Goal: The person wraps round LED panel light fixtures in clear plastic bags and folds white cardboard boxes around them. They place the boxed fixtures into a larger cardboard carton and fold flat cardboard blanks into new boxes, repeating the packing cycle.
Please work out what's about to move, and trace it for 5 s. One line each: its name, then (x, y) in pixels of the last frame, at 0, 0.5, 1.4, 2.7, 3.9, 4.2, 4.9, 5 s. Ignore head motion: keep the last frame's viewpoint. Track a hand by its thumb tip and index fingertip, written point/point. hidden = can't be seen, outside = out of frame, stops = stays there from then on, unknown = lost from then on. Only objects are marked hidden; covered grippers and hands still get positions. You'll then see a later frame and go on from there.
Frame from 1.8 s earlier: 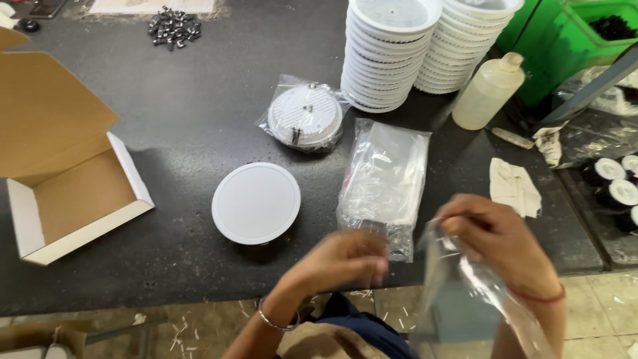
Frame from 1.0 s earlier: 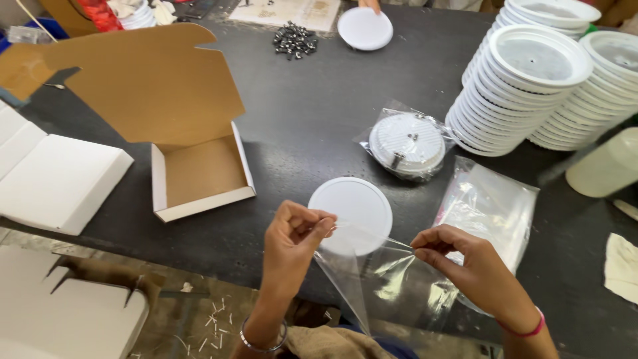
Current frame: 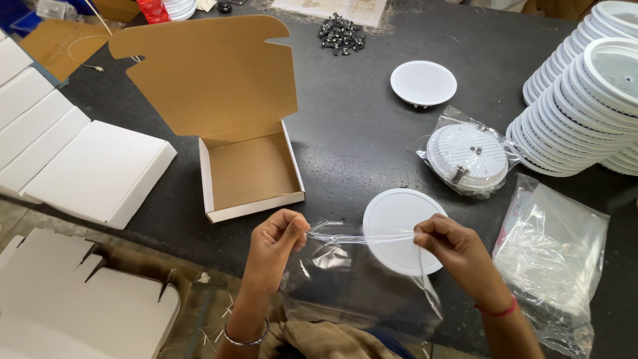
clear plastic bag: (359, 279) (346, 266) (394, 202) (363, 243) (346, 186) (355, 190) (341, 191) (338, 188)
round white LED panel light: (405, 231) (405, 231) (405, 231) (405, 231) (471, 261) (447, 291) (383, 248) (377, 246)
left hand: (300, 220)/(305, 229) (305, 212)/(281, 218) (343, 227)/(368, 181) (401, 318)/(436, 299) (351, 215)/(379, 183) (373, 241)/(398, 211) (358, 258)/(381, 222) (352, 253)/(374, 220)
right hand: (420, 242)/(418, 243) (407, 224)/(398, 217) (393, 232)/(381, 210) (339, 229)/(345, 199) (525, 260)/(516, 255) (506, 282)/(488, 276) (426, 260)/(411, 257) (416, 260)/(404, 254)

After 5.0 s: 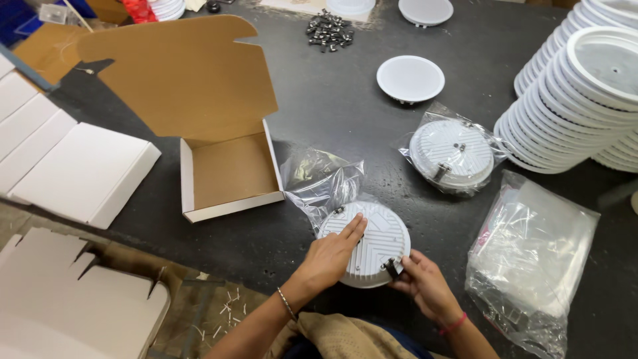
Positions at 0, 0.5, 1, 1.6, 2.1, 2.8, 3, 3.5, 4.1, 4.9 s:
clear plastic bag: (324, 186) (320, 196) (333, 200) (339, 203) (342, 205) (387, 221) (380, 215) (370, 215) (370, 216) (364, 273)
round white LED panel light: (364, 243) (362, 247) (371, 243) (369, 243) (368, 246) (384, 222) (380, 205) (368, 204) (369, 209) (364, 278)
left hand: (339, 251)/(361, 217) (337, 253)/(366, 218) (362, 243)/(368, 209) (410, 216)/(399, 207) (412, 220)/(402, 213) (359, 255)/(339, 223) (342, 261)/(346, 241) (322, 251)/(331, 214) (366, 232)/(372, 226) (351, 234)/(351, 228)
right hand: (406, 256)/(395, 251) (410, 251)/(399, 247) (417, 255)/(408, 249) (414, 256)/(405, 250) (413, 261)/(404, 255) (419, 254)/(414, 240) (409, 236)/(409, 224) (399, 233)/(396, 224) (427, 265)/(408, 249) (386, 249)/(372, 242)

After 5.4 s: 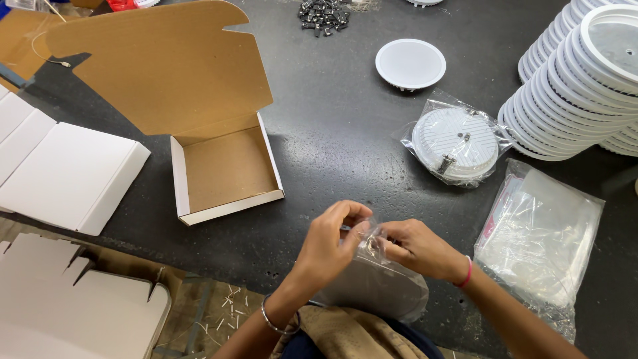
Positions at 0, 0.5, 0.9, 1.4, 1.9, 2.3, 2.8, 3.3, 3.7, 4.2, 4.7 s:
clear plastic bag: (371, 277) (370, 274) (369, 277) (383, 276) (370, 279) (236, 203) (280, 201) (266, 211) (266, 211) hidden hidden
round white LED panel light: (373, 284) (372, 281) (370, 282) (383, 280) (373, 282) (236, 205) (280, 201) (266, 211) (266, 211) hidden hidden
white cardboard box with brown interior: (225, 168) (225, 168) (225, 168) (225, 168) (225, 168) (280, 187) (294, 194) (300, 191) (299, 196) (305, 201) (284, 141)
left hand: (365, 224)/(366, 213) (372, 235)/(366, 229) (371, 238)/(366, 229) (350, 248)/(372, 241) (307, 206)/(298, 171) (314, 229)/(322, 222) (273, 225)/(264, 211) (236, 119)/(218, 108) (238, 198)/(243, 175) (282, 266)/(269, 223) (232, 144)/(201, 116)
right hand: (376, 242)/(376, 241) (374, 238)/(376, 239) (378, 240)/(378, 243) (385, 242)/(384, 245) (399, 246)/(391, 237) (343, 217)/(333, 182) (337, 217)/(325, 205) (343, 102)/(348, 84) (367, 169)/(356, 154) (365, 247)/(351, 200) (349, 120)/(354, 90)

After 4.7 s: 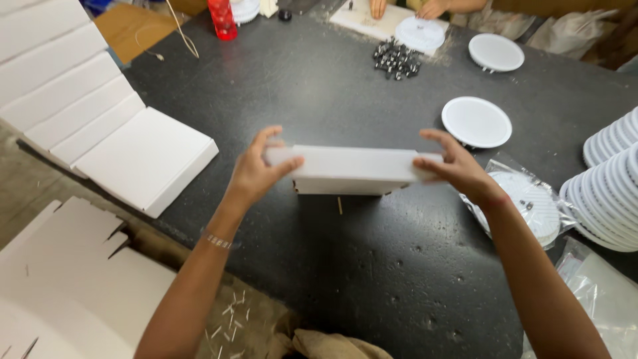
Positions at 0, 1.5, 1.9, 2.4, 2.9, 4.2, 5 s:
white cardboard box with brown interior: (351, 170) (349, 159) (350, 157) (351, 157) (355, 164) (255, 260) (151, 147)
left hand: (301, 161)/(276, 129) (300, 134)/(300, 123) (305, 170)/(299, 136) (283, 173)/(302, 132) (289, 194)/(308, 151) (207, 292)/(214, 294) (165, 274)/(164, 267)
right hand: (416, 163)/(423, 136) (415, 143)/(414, 128) (407, 158)/(410, 138) (345, 213)/(350, 203) (417, 201)/(386, 208) (270, 225)/(274, 224) (208, 190)/(243, 170)

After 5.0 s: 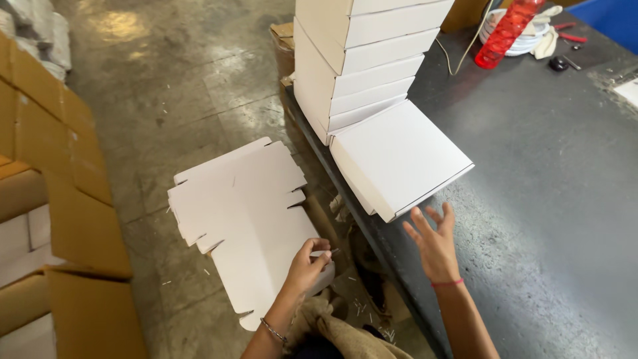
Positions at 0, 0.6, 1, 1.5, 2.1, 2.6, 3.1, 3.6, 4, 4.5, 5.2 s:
bundle of flat cardboard box blanks: (249, 224) (249, 224) (249, 224) (249, 224) (249, 224) (255, 225) (254, 226) (215, 207) outside outside outside
left hand: (329, 252)/(328, 244) (333, 266)/(336, 262) (371, 263)/(375, 257) (301, 274)/(290, 259) (240, 295)/(218, 297) (252, 303)/(233, 301) (236, 285)/(241, 289) (131, 270)/(134, 256) outside outside (299, 322)/(322, 304)
right hand: (419, 211)/(447, 205) (411, 226)/(418, 213) outside outside (327, 290)/(329, 275) (313, 257)/(324, 246) (331, 231)/(332, 236) (329, 220)/(331, 206) (329, 239)/(339, 201) (411, 354)/(406, 342) outside

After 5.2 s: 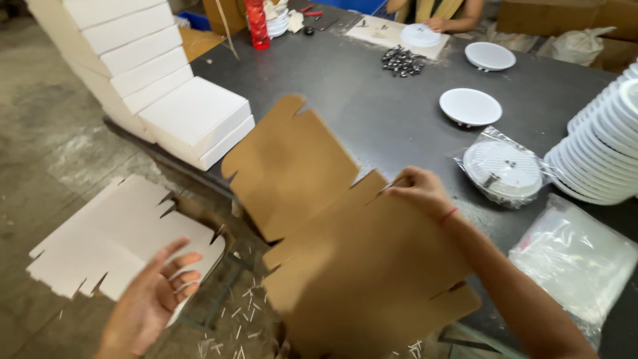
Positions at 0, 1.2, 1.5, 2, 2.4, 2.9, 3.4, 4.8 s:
bundle of flat cardboard box blanks: (334, 239) (348, 176) (346, 174) (347, 170) (348, 168) (346, 158) (354, 172) (357, 178)
left hand: (161, 257)/(185, 244) (277, 197)/(263, 184) (288, 193)/(279, 181) (287, 182)/(280, 169) (287, 207)/(291, 203) (347, 235)/(334, 206) (326, 163)/(319, 168) (334, 148)/(331, 160)
right hand: (390, 191)/(396, 187) (433, 233)/(446, 233) (433, 241)/(447, 243) (451, 249)/(454, 246) (424, 252)/(426, 244) (372, 242)/(391, 224) (412, 184)/(401, 190) (419, 155)/(400, 177)

